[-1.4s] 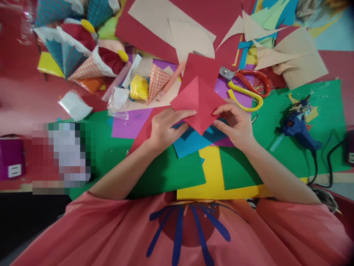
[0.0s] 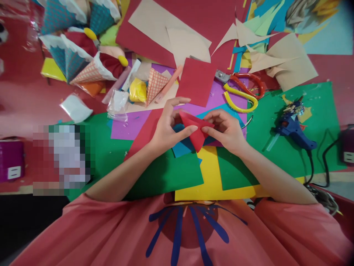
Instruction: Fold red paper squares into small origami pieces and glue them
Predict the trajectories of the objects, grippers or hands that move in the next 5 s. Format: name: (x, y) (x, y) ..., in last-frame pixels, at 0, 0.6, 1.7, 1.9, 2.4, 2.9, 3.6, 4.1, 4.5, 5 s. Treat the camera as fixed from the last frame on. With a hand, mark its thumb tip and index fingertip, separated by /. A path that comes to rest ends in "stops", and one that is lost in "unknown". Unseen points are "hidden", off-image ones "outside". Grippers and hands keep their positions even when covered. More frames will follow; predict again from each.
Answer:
red origami paper square: (197, 129) (191, 122) (190, 124) (190, 124) (190, 125) (190, 125) (190, 125) (193, 122) stops
left hand: (198, 128)/(191, 107) (198, 124)/(191, 112) (198, 125)/(195, 127) (197, 124)/(194, 127) (198, 125)/(193, 127) (197, 125)/(193, 128) (198, 124)/(193, 128) (193, 115)/(181, 129) (192, 111)/(182, 125) (192, 111)/(181, 121)
right hand: (201, 128)/(204, 120) (196, 134)/(201, 128) (204, 121)/(203, 130) (204, 121)/(204, 128) (202, 125)/(204, 128) (203, 125)/(205, 129) (202, 124)/(206, 129) (204, 121)/(210, 126) stops

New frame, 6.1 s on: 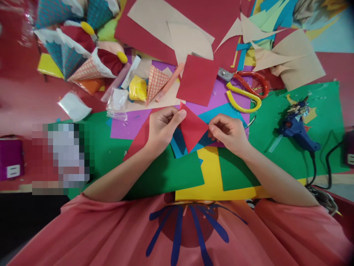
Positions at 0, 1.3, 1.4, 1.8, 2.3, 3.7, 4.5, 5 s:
red origami paper square: (192, 127) (191, 131) (191, 131) (191, 131) (204, 129) (206, 131) (205, 129) (202, 124)
left hand: (188, 108)/(178, 125) (183, 108)/(177, 120) (182, 106)/(177, 118) (182, 107)/(179, 115) (190, 110)/(184, 115) (196, 117)/(193, 119) (190, 111)/(182, 125) (203, 127)/(184, 137)
right hand: (207, 126)/(211, 131) (207, 131)/(209, 135) (207, 132)/(209, 135) (208, 133)/(209, 135) (215, 120)/(217, 124) (205, 121)/(212, 125) (207, 121)/(212, 126) (210, 120)/(215, 127)

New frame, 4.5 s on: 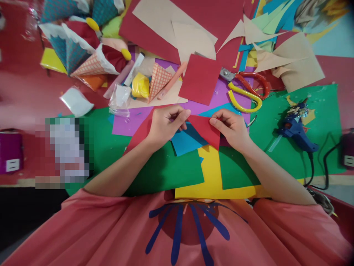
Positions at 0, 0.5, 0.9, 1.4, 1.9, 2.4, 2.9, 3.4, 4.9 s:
red origami paper square: (207, 127) (203, 122) (201, 116) (203, 112) (204, 110) (207, 107) (210, 106) (215, 110) (223, 111)
left hand: (192, 109)/(184, 122) (205, 125)/(185, 135) (201, 117)/(181, 129) (202, 117)/(193, 126) (202, 117)/(193, 126) (205, 118)/(195, 131) (202, 118)/(192, 128) (206, 120)/(194, 133) (206, 128)/(196, 136)
right hand: (209, 119)/(213, 125) (212, 118)/(216, 126) (212, 117)/(215, 127) (213, 114)/(216, 123) (214, 113)/(217, 122) (217, 109)/(220, 120) unknown

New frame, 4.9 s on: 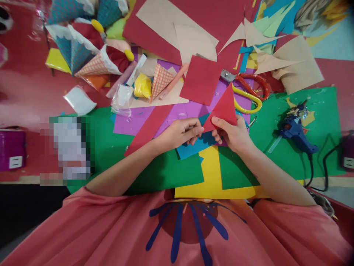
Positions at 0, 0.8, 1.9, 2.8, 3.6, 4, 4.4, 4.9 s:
red origami paper square: (223, 112) (225, 109) (204, 123) (203, 125) (207, 118) (199, 114) (200, 117) (203, 116)
left hand: (207, 128)/(196, 136) (204, 128)/(197, 132) (204, 120)/(189, 131) (189, 110)/(191, 120) (202, 125)/(195, 91) (197, 115)/(195, 109) (196, 114)/(197, 106) (191, 113)/(200, 100)
right hand: (210, 117)/(214, 126) (211, 115)/(215, 121) (208, 122)/(211, 128) (217, 112)/(221, 123) (212, 119)/(211, 110) (222, 112)/(214, 98) (211, 126)/(205, 119) (208, 130)/(207, 122)

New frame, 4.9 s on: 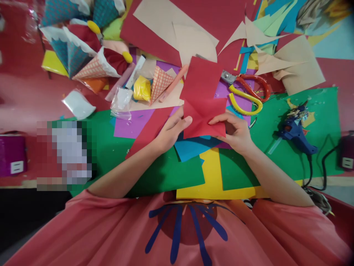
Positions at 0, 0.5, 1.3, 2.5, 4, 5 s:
red origami paper square: (204, 119) (203, 117) (203, 121) (204, 121) (204, 123) (203, 140)
left hand: (191, 117)/(200, 103) (205, 136)/(197, 96) (196, 117)/(195, 113) (195, 116)/(199, 113) (195, 118)/(197, 116) (199, 134)/(207, 133)
right hand: (209, 134)/(207, 125) (211, 125)/(211, 125) (214, 120)/(218, 122) (218, 115)/(216, 113) (217, 117)/(217, 121) (205, 133)/(207, 137)

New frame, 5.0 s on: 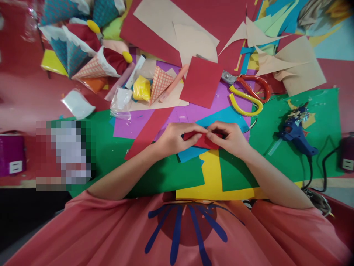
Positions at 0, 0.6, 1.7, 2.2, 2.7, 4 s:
red origami paper square: (202, 140) (207, 129) (205, 129) (203, 132) (202, 133) (211, 118)
left hand: (199, 135)/(207, 134) (207, 138)/(203, 126) (201, 121)/(191, 126) (197, 120)/(189, 124) (197, 114)/(189, 124) (206, 126)/(192, 135)
right hand: (205, 134)/(207, 138) (211, 128)/(217, 133) (208, 131)/(217, 137) (206, 133)/(215, 138) (204, 135)/(214, 139) (214, 121)/(221, 129)

